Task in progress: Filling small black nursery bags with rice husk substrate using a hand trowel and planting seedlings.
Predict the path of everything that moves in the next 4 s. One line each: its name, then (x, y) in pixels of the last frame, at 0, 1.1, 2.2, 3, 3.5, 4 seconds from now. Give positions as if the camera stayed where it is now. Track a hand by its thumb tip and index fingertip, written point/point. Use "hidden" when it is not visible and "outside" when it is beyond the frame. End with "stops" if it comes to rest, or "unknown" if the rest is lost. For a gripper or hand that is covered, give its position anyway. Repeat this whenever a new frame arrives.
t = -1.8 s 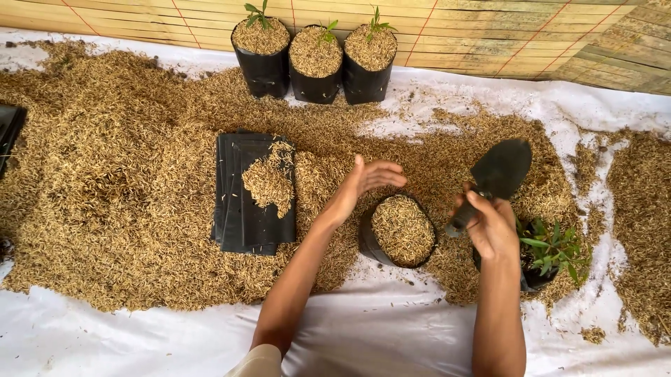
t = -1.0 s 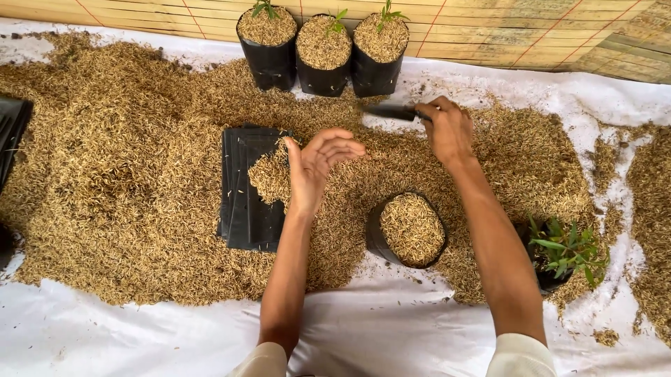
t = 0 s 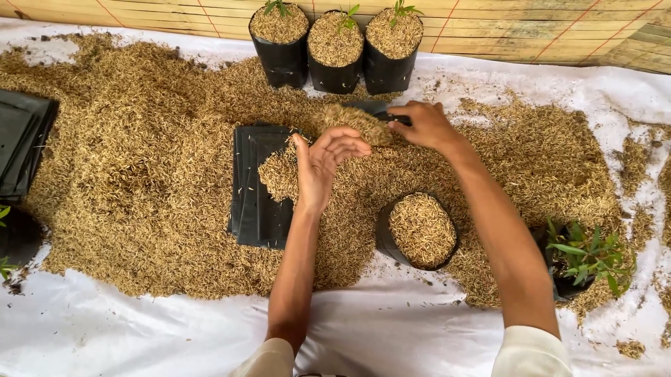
black hand trowel: (377, 112) (499, 238) (433, 124) (475, 237) (525, 222) (449, 251)
left hand: (294, 136)/(360, 131) (373, 152)/(384, 145) (381, 156)/(392, 146) (389, 161)/(396, 150) (428, 216)/(433, 183) (389, 156)/(406, 151)
right hand: (394, 125)/(384, 112) (536, 233)/(531, 221) (447, 126)/(451, 123) (502, 245)/(506, 240) (557, 234)/(565, 225) (473, 266)/(474, 252)

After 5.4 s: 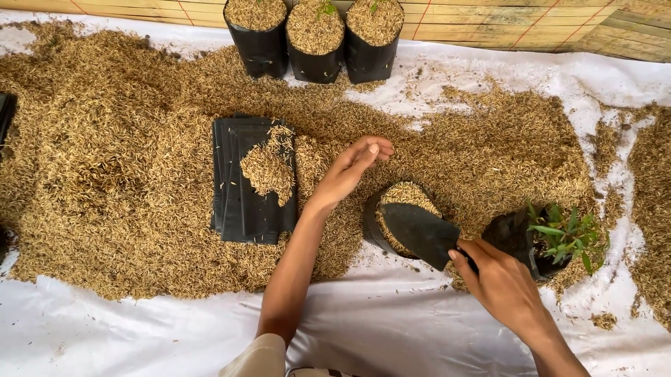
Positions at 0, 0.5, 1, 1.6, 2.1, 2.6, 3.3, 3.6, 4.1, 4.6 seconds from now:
black hand trowel: (435, 240) (498, 190) (488, 193) (505, 210) (488, 202) (508, 182) (460, 216) stops
left hand: (378, 153)/(392, 147) (393, 158)/(407, 155) (411, 162)/(431, 174) (406, 161)/(429, 177) (401, 156)/(430, 174) (418, 176)/(434, 184) (403, 219)/(419, 215) (405, 219)/(422, 214) stops
right hand: (457, 256)/(459, 248) (471, 199)/(470, 193) (464, 197)/(470, 202) (479, 211)/(484, 198) (457, 207)/(465, 190) (496, 189)/(491, 195) (532, 268)/(535, 264) (539, 282)/(535, 268) (548, 267)/(563, 263) (563, 256)/(577, 251)

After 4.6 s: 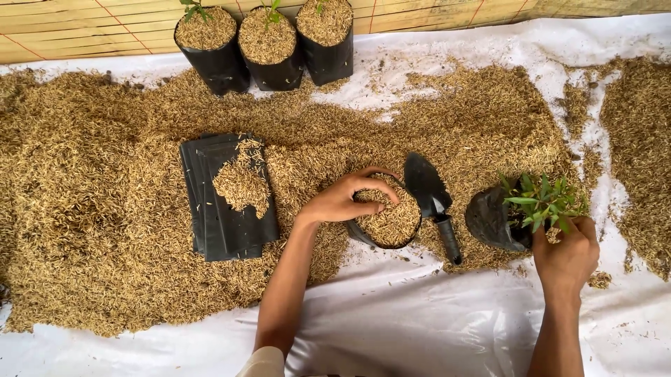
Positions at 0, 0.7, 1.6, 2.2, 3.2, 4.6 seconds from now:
small green seedling: hidden (641, 230) (420, 201) (409, 200) (402, 209) (381, 202)
left hand: (381, 212)/(395, 204) (374, 212)/(373, 211) (371, 224)/(381, 219) (370, 225)/(381, 217) (360, 221)/(373, 214) (363, 214)/(374, 206)
right hand: (542, 223)/(555, 216) (590, 235)/(585, 232) (404, 205)/(386, 194) (397, 206)/(384, 197) (392, 210)/(382, 207) (420, 213)/(382, 209)

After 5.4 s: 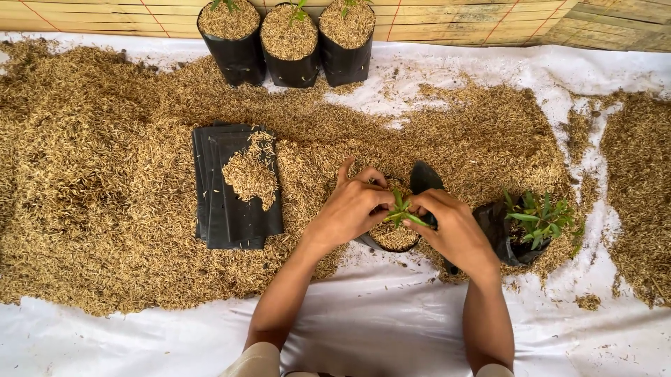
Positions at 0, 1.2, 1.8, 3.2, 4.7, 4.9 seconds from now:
black hand trowel: (427, 181) (427, 181) (427, 181) (440, 144) (438, 141) (436, 154)
left hand: (383, 215)/(393, 209) (376, 213)/(381, 204) (372, 225)/(382, 213) (372, 210)/(384, 209) (360, 169)/(362, 163) (377, 179)/(382, 171)
right hand: (413, 223)/(406, 205) (404, 220)/(399, 207) (400, 238)/(389, 230) (459, 161)/(450, 146) (460, 141)/(453, 133) (454, 157)/(452, 142)

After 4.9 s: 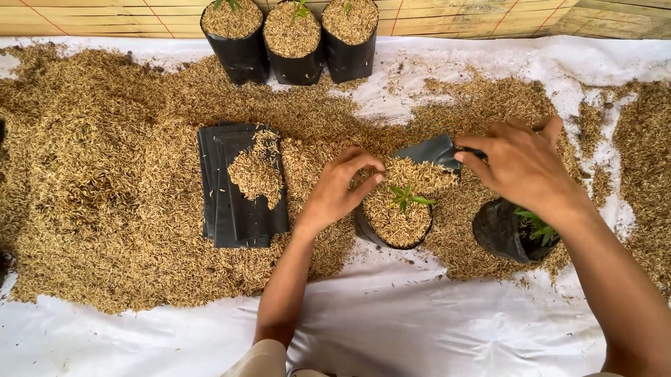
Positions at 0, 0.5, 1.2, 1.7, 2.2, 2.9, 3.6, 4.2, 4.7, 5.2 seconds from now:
black hand trowel: (438, 154) (486, 203) (489, 229) (442, 216) (447, 222) (440, 258) (454, 240) (423, 173) (370, 175) (411, 180)
left hand: (379, 179)/(384, 170) (378, 186)/(388, 182) (380, 222)/(395, 169) (375, 169)/(379, 145) (377, 179)/(386, 165) (373, 179)/(381, 162) (392, 201)/(390, 165) (348, 146)/(353, 124) (278, 127)/(285, 105) (287, 129)/(294, 108)
right hand: (457, 156)/(455, 140) (512, 206)/(513, 189) (514, 222)/(529, 207) (462, 238)/(463, 221) (471, 246)/(475, 227) (466, 277)/(465, 257) (479, 260)/(485, 245) (455, 184)/(449, 173) (398, 175)/(385, 165) (435, 192)/(429, 181)

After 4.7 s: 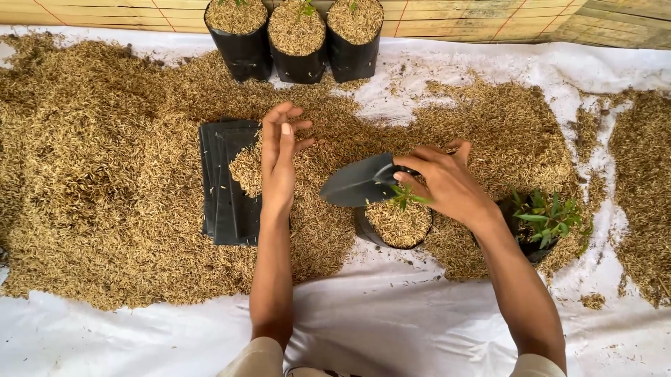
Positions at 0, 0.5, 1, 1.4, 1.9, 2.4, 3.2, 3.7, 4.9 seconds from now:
black hand trowel: (375, 176) (416, 182) (451, 232) (425, 256) (414, 246) (447, 255) (437, 212) (447, 225) (444, 254)
left hand: (286, 126)/(293, 104) (295, 128)/(302, 107) (309, 134)/(311, 110) (324, 136)/(326, 114) (338, 142)/(343, 119) (387, 185)/(377, 145) (382, 183)/(379, 151) (390, 212)/(389, 163) (390, 211)/(395, 202)
right hand: (404, 177)/(391, 166) (439, 194)/(433, 184) (471, 254)/(477, 243) (449, 273)/(451, 256) (434, 265)/(439, 250) (469, 274)/(474, 261) (456, 225)/(461, 215) (466, 245)/(471, 235) (468, 270)/(476, 260)

